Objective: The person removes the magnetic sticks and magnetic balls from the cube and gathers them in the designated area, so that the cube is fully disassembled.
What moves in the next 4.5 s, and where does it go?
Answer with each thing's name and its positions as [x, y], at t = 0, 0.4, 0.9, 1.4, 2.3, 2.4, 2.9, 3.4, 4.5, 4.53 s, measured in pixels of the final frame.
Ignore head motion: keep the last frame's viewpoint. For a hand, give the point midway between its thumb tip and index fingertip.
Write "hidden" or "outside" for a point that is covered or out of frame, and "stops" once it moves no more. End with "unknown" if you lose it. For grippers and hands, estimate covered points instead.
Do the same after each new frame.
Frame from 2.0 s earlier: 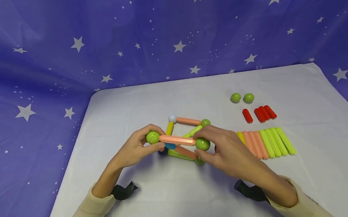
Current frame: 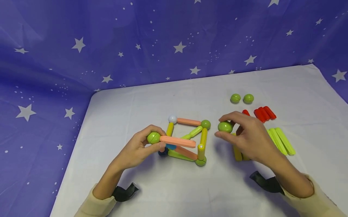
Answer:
green magnetic ball: [225, 127] [259, 96] stops
long yellow magnetic stick: [201, 152] [201, 152] [201, 152] [201, 152] [201, 152] [201, 152] [201, 152] [200, 150] [235, 145] [237, 145]
right hand: [218, 130] [253, 95] [257, 92] [256, 94] [213, 141] [205, 149] [196, 157] [194, 155] [231, 144] [232, 143]

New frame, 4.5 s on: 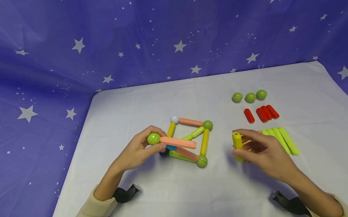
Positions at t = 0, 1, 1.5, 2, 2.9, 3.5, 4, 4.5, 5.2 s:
long yellow magnetic stick: [238, 145] [295, 136] [297, 138] [295, 139] stops
long pink magnetic stick: [178, 142] [178, 142] [178, 142] [178, 142] [178, 142] [180, 142] [186, 141] [206, 133] [245, 135]
right hand: [234, 143] [293, 130] [295, 132] [295, 134] [200, 147] [182, 147] [187, 143] [209, 138] [241, 135]

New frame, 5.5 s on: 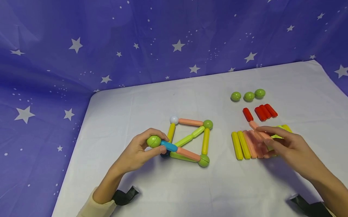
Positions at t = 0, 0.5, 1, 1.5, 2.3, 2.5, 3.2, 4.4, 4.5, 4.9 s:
long pink magnetic stick: [262, 134] [287, 134] [303, 132] [298, 133] [297, 134] stops
long pink magnetic stick: [189, 154] [189, 154] [189, 154] [189, 154] [189, 154] [189, 154] [189, 154] [190, 145] stops
right hand: [259, 135] [284, 133] [301, 131] [297, 135] [299, 136] [300, 136] [214, 150] [182, 144] stops

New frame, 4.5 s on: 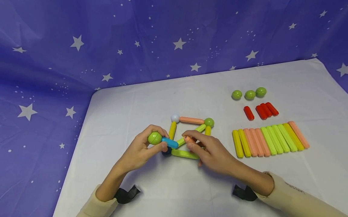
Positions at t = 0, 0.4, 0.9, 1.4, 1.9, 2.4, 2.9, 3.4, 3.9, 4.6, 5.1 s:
long pink magnetic stick: [191, 142] [192, 142] [196, 139] [217, 144] [225, 150] [232, 143] stops
right hand: [183, 141] [184, 142] [189, 139] [208, 137] [215, 141] [223, 133] [224, 133] [224, 135] [216, 144] [169, 148] [172, 147]

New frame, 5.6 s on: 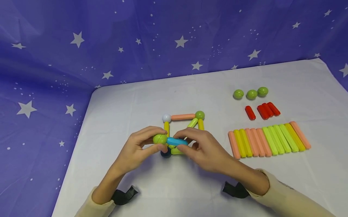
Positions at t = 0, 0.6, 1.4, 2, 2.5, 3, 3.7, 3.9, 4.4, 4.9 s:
short blue magnetic stick: [177, 142] [236, 119] [287, 103] [279, 107] [279, 106] [279, 107] [277, 108] stops
right hand: [174, 145] [235, 121] [289, 103] [283, 106] [281, 106] [285, 106] [256, 101] [222, 116] [157, 139] [154, 137]

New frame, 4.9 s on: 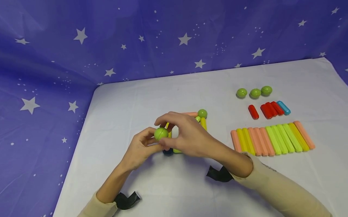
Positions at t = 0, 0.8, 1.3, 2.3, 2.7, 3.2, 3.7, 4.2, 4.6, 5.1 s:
green magnetic ball: [161, 134] [162, 132] [186, 125] [224, 91] [226, 91] [225, 91] [225, 91] [225, 92] [225, 92] [219, 89]
left hand: [164, 142] [163, 143] [163, 145] [164, 144] [165, 144] [165, 145] [167, 148] [167, 153] stops
right hand: [157, 135] [157, 133] [182, 125] [223, 91] [224, 90] [225, 90] [226, 90] [226, 90] [227, 90] [217, 89]

